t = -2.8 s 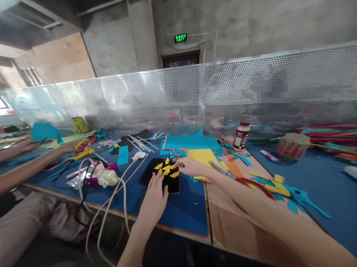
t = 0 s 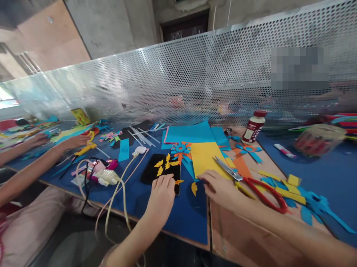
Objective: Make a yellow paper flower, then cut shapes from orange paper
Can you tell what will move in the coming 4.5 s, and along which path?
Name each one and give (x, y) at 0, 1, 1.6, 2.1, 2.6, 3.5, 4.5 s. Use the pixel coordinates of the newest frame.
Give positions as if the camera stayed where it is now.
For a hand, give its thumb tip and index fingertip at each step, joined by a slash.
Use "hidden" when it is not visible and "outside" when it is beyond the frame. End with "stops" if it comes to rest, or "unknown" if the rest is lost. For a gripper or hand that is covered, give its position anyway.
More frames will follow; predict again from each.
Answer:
folded yellow paper petal: (178, 182) (182, 175) (174, 174) (172, 175) (170, 175) (175, 179) (175, 179)
folded yellow paper petal: (194, 188) (194, 188) (186, 180) (186, 180) (186, 178) (182, 181) (180, 178)
left hand: (172, 186)/(176, 186) (181, 176)/(181, 174) (174, 175)/(172, 173) (173, 177)/(170, 176) (171, 177)/(168, 177) (177, 180)/(174, 182) (176, 180)/(174, 184)
right hand: (204, 184)/(197, 183) (206, 186)/(201, 184) (190, 186)/(191, 185) (189, 181)/(191, 183) (189, 177)/(187, 181) (185, 178)/(183, 184) (182, 179)/(181, 177)

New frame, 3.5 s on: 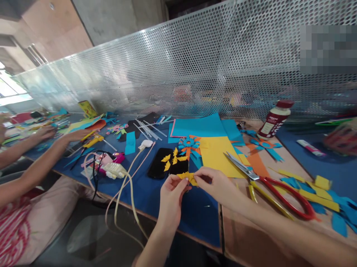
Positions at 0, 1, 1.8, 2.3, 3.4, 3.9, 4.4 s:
folded yellow paper petal: (192, 179) (191, 176) (190, 175) (189, 176) (201, 183) stops
right hand: (196, 177)/(194, 183) (192, 177)/(191, 175) (193, 178)/(195, 161) (190, 179)/(191, 180) unknown

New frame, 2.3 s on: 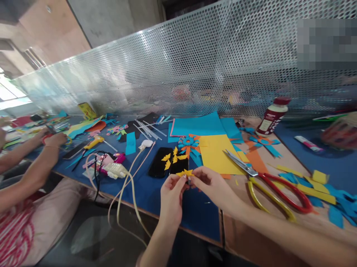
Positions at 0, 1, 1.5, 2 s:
folded yellow paper petal: (189, 174) (201, 180) stops

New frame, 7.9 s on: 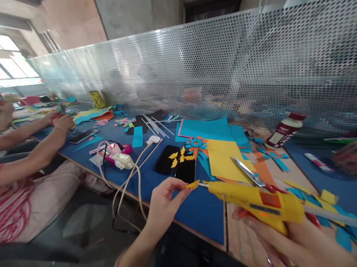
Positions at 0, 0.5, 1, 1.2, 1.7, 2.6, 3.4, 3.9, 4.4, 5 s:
yellow hot glue gun: hidden hidden (192, 138) (156, 129) (125, 137) stops
folded yellow paper petal: (193, 185) (195, 190) (166, 191) (156, 196) (152, 195) (197, 187) (207, 198) (209, 200) stops
folded yellow paper petal: hidden hidden (205, 187) (205, 187) (207, 184) (211, 179) (215, 192) (217, 194) stops
left hand: (189, 188)/(186, 188) (189, 194)/(188, 193) (161, 196)/(162, 194) (152, 202)/(153, 200) (148, 204)/(149, 199) (193, 189)/(191, 189) (199, 203)/(203, 199) (200, 202)/(204, 201) stops

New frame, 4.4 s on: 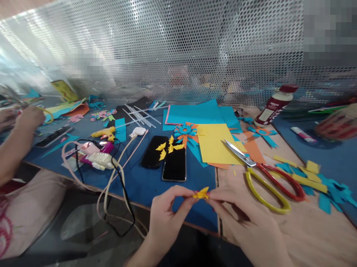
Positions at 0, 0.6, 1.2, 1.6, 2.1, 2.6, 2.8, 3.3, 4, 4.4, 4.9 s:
folded yellow paper petal: (200, 194) (200, 193) (205, 200) (207, 207) (210, 224) (214, 231) (211, 228) (213, 226) (203, 197) (205, 198) (206, 203)
folded yellow paper petal: (205, 196) (203, 196) (210, 204) (217, 214) (224, 228) (228, 234) (227, 232) (227, 231) (215, 205) (218, 206) (222, 211)
left hand: (191, 198)/(193, 197) (193, 199)/(195, 198) (197, 206)/(204, 202) (196, 211)/(205, 209) (202, 224)/(208, 214) (205, 229)/(214, 226) (203, 227)/(208, 220) (202, 223)/(214, 220) (201, 200)/(200, 197) (204, 201)/(202, 197) (204, 207)/(204, 202)
right hand: (213, 199)/(210, 200) (212, 199)/(210, 200) (218, 207)/(213, 209) (212, 214)/(215, 188) (218, 226)/(216, 220) (219, 225)/(215, 219) (220, 225)/(217, 217) (228, 225)/(221, 226) (210, 202)/(210, 209) (213, 203)/(212, 208) (218, 209)/(216, 210)

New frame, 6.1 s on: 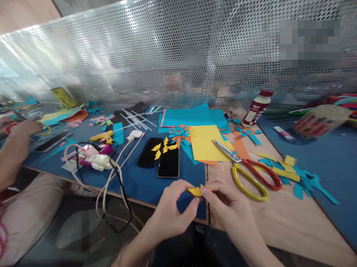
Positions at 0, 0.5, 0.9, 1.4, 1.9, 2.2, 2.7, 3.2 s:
folded yellow paper petal: (195, 191) (196, 192) (195, 194) (193, 187) (193, 183) (191, 187) (191, 188) (191, 195)
folded yellow paper petal: (202, 190) (207, 195) (206, 195) (202, 186) (200, 184) (199, 184) (201, 187) (200, 193)
left hand: (198, 198)/(198, 196) (196, 196)/(197, 200) (194, 201)/(192, 199) (191, 191)/(190, 197) (191, 185)/(190, 188) (197, 190)/(194, 187) (195, 188)/(190, 200) (198, 197)/(191, 200)
right hand: (203, 188)/(201, 196) (198, 197)/(199, 195) (198, 193)/(201, 201) (199, 190)/(197, 196) (199, 190)/(197, 192) (201, 186)/(200, 193) (200, 191)/(200, 196) (200, 195)/(204, 204)

